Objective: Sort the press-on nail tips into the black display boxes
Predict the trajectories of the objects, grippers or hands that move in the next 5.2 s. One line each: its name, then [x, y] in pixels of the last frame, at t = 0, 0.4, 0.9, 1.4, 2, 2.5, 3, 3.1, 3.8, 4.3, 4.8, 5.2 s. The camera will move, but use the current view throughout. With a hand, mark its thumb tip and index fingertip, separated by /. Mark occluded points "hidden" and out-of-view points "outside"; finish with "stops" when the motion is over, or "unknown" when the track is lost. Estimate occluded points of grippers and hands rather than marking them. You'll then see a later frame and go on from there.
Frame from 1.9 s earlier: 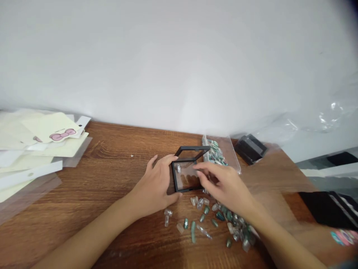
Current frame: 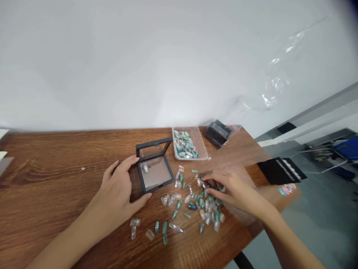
large silver glitter nail tip: [206, 183] [207, 180] [164, 186] [148, 183] stops
large silver glitter nail tip: [171, 201] [171, 201] [171, 201] [171, 201] [171, 201] [171, 201] [171, 201] [171, 201] [171, 201] [173, 198] [171, 189] [168, 189]
right hand: [208, 188]/[203, 182] [210, 184]/[207, 178] [169, 192]/[166, 183] [153, 188]/[150, 178] [153, 186]/[150, 177] [152, 184]/[150, 178] [154, 180]/[153, 177] [160, 181]/[158, 180] [179, 186]/[178, 185] [175, 202]/[176, 198] [177, 189]/[174, 190] [173, 190]/[167, 191]

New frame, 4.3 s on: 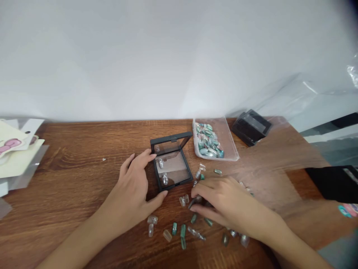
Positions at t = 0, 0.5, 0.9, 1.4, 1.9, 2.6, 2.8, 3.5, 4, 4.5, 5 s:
black hinged display box: [171, 162] [171, 162] [171, 163] [172, 163] [171, 163] [176, 168] stops
large silver glitter nail tip: [192, 201] [192, 194] [188, 192] [189, 191] [189, 193] [177, 184] stops
left hand: [162, 187]/[157, 158] [161, 187]/[156, 157] [162, 186]/[156, 159] [162, 186]/[156, 159] [162, 187]/[157, 160] [165, 194]/[161, 164] stops
right hand: [195, 206]/[196, 201] [199, 194]/[196, 195] [193, 194]/[186, 192] [195, 196]/[189, 189] [193, 197]/[189, 191] [182, 189]/[179, 182] [182, 188]/[177, 182] stops

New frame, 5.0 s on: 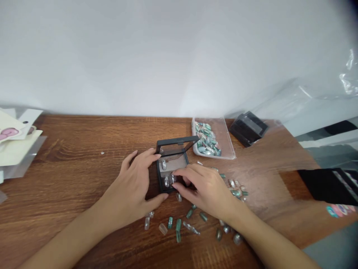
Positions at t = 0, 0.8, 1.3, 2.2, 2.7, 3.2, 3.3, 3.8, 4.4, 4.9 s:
black hinged display box: [175, 165] [170, 161] [168, 162] [168, 162] [167, 162] stops
left hand: [163, 191]/[159, 160] [160, 184]/[156, 157] stops
right hand: [177, 183]/[175, 178] [205, 176]/[202, 172] [198, 175]/[198, 173] [199, 177]/[195, 175] [204, 181]/[202, 180] [206, 177]/[200, 175] [207, 173]/[201, 171] [205, 171]/[202, 170] [198, 178]/[206, 182] [209, 198]/[209, 201]

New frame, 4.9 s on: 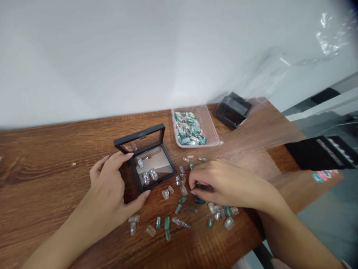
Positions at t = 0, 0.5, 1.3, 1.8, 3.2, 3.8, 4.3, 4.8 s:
small clear pink nail tip: hidden hidden hidden hidden [181, 173] [171, 187] [172, 187] [174, 184]
right hand: [196, 189]/[196, 192] [189, 172]/[181, 172] [188, 164]/[187, 167] [190, 174]/[180, 175] [187, 172]/[182, 175] [175, 185]/[179, 191] [176, 190]/[175, 188] [175, 189]/[174, 184]

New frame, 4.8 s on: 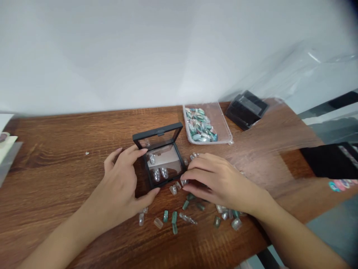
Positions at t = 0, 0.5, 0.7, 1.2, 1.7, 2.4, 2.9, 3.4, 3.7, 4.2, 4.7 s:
black hinged display box: [161, 156] [166, 161] [167, 161] [166, 162] [159, 153] [159, 154] [166, 161] stops
small clear pink nail tip: [183, 181] [177, 177] [176, 176] stops
tiny clear nail tip: hidden hidden hidden hidden hidden [192, 172] [183, 176] [184, 171] [184, 173] stops
left hand: [154, 184]/[148, 151] [157, 189]/[156, 159] [158, 190]/[155, 159] [157, 190]/[155, 158] [154, 183]/[149, 158] [153, 182]/[149, 161] [156, 190]/[154, 163] [157, 191]/[154, 165] [157, 191]/[155, 166] [157, 190]/[155, 164] [157, 190]/[155, 162]
right hand: [185, 186]/[184, 181] [179, 180]/[177, 177] [177, 179]/[176, 176] [180, 178]/[178, 173] [196, 180]/[192, 182] [195, 175]/[192, 173] [187, 177]/[183, 175] [188, 173]/[184, 172] [189, 174]/[184, 173] stops

